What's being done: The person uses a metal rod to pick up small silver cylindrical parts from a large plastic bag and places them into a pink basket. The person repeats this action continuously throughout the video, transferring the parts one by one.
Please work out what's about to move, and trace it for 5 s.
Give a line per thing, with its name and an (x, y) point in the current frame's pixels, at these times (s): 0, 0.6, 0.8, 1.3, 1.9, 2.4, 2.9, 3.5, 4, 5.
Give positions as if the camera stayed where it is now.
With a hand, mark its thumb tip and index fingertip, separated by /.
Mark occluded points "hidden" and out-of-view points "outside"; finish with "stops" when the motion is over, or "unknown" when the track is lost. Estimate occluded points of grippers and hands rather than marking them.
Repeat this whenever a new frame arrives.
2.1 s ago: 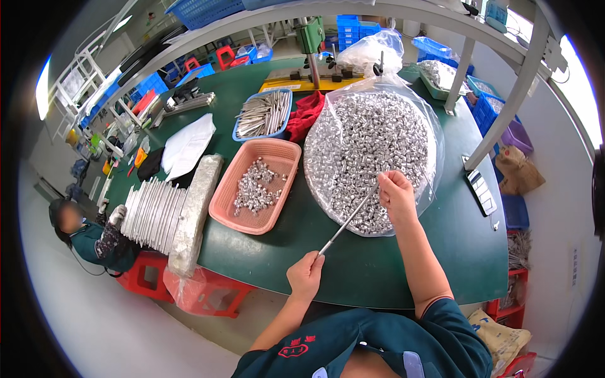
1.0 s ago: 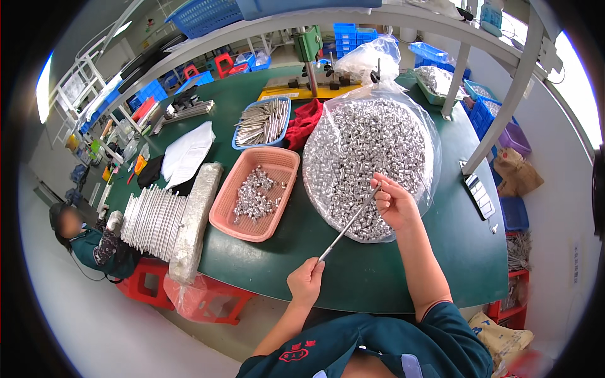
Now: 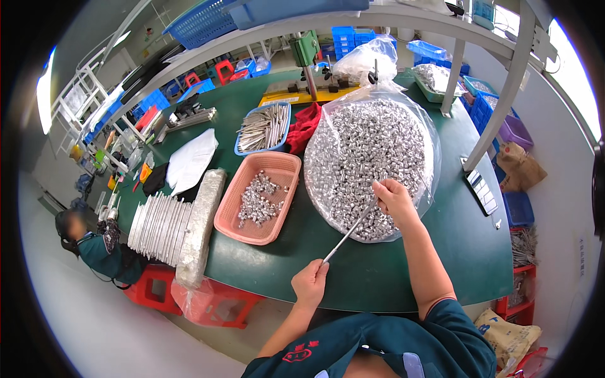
right hand: (374, 183)/(374, 192) (365, 196)/(365, 199) (372, 195)/(367, 190) (389, 178)/(378, 175) (382, 181)/(373, 179) (368, 188)/(359, 190) (392, 182)/(387, 167) (389, 185)/(382, 171) (380, 182)/(379, 187) (381, 214)/(380, 194)

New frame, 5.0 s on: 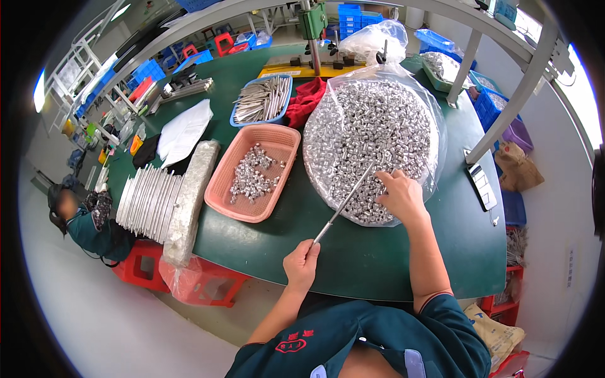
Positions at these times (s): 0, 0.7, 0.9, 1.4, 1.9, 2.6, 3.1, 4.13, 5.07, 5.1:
right hand: (380, 197)/(381, 176) (374, 179)/(373, 172) (390, 166)/(388, 163) (396, 163)/(391, 159) (392, 163)/(391, 159) (385, 165)/(386, 161) (386, 168)/(387, 164) (387, 164)/(386, 167) (393, 164)/(387, 157) (395, 164)/(390, 154)

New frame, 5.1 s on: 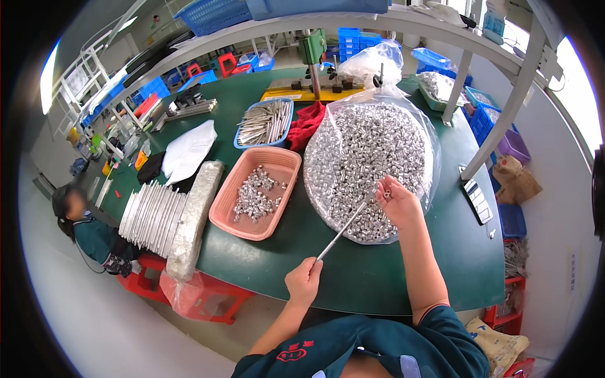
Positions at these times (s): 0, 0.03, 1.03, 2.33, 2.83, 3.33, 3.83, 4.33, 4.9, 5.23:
right hand: (390, 185)/(384, 178) (392, 184)/(387, 175) (385, 188)/(385, 181) (340, 228)/(341, 231) (395, 179)/(391, 186) (383, 192)/(390, 194) (349, 214)/(351, 207) (368, 207)/(370, 195) (392, 181)/(390, 182) (386, 182)/(383, 184)

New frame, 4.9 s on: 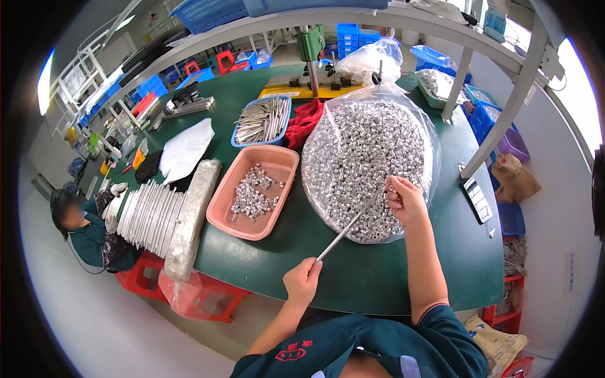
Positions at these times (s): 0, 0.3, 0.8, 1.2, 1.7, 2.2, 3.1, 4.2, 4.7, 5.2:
right hand: (391, 179)/(388, 180) (385, 180)/(382, 182) (383, 187)/(382, 185) (367, 188)/(368, 181) (392, 183)/(387, 171) (388, 180)/(382, 172) (381, 184)/(374, 179) (389, 187)/(389, 170) (380, 185)/(373, 176) (374, 205)/(374, 194)

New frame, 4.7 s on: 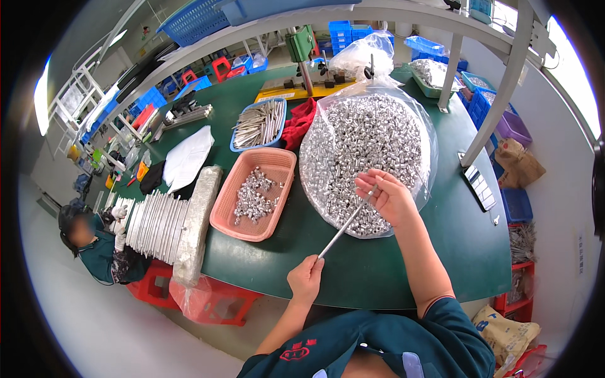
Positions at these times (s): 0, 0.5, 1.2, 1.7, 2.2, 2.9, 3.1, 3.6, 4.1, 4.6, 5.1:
right hand: (377, 179)/(370, 171) (373, 200)/(372, 189) (378, 184)/(376, 181) (386, 178)/(383, 174) (384, 182)/(379, 183) (382, 177)/(381, 176) (384, 179)/(384, 179) (376, 178)/(379, 182) (359, 196)/(362, 195) (385, 176)/(381, 172) (382, 180)/(381, 173)

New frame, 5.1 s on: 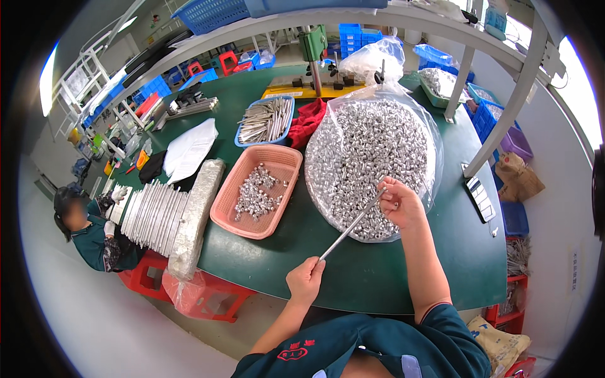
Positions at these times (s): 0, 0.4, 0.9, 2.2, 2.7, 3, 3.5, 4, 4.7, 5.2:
right hand: (387, 185)/(387, 178) (383, 182)/(379, 181) (386, 185)/(380, 179) (388, 186)/(381, 178) (371, 188)/(362, 191) (397, 177)/(389, 175) (389, 185)/(387, 168) (388, 181)/(383, 169) (380, 189)/(373, 183) (399, 175)/(389, 163)

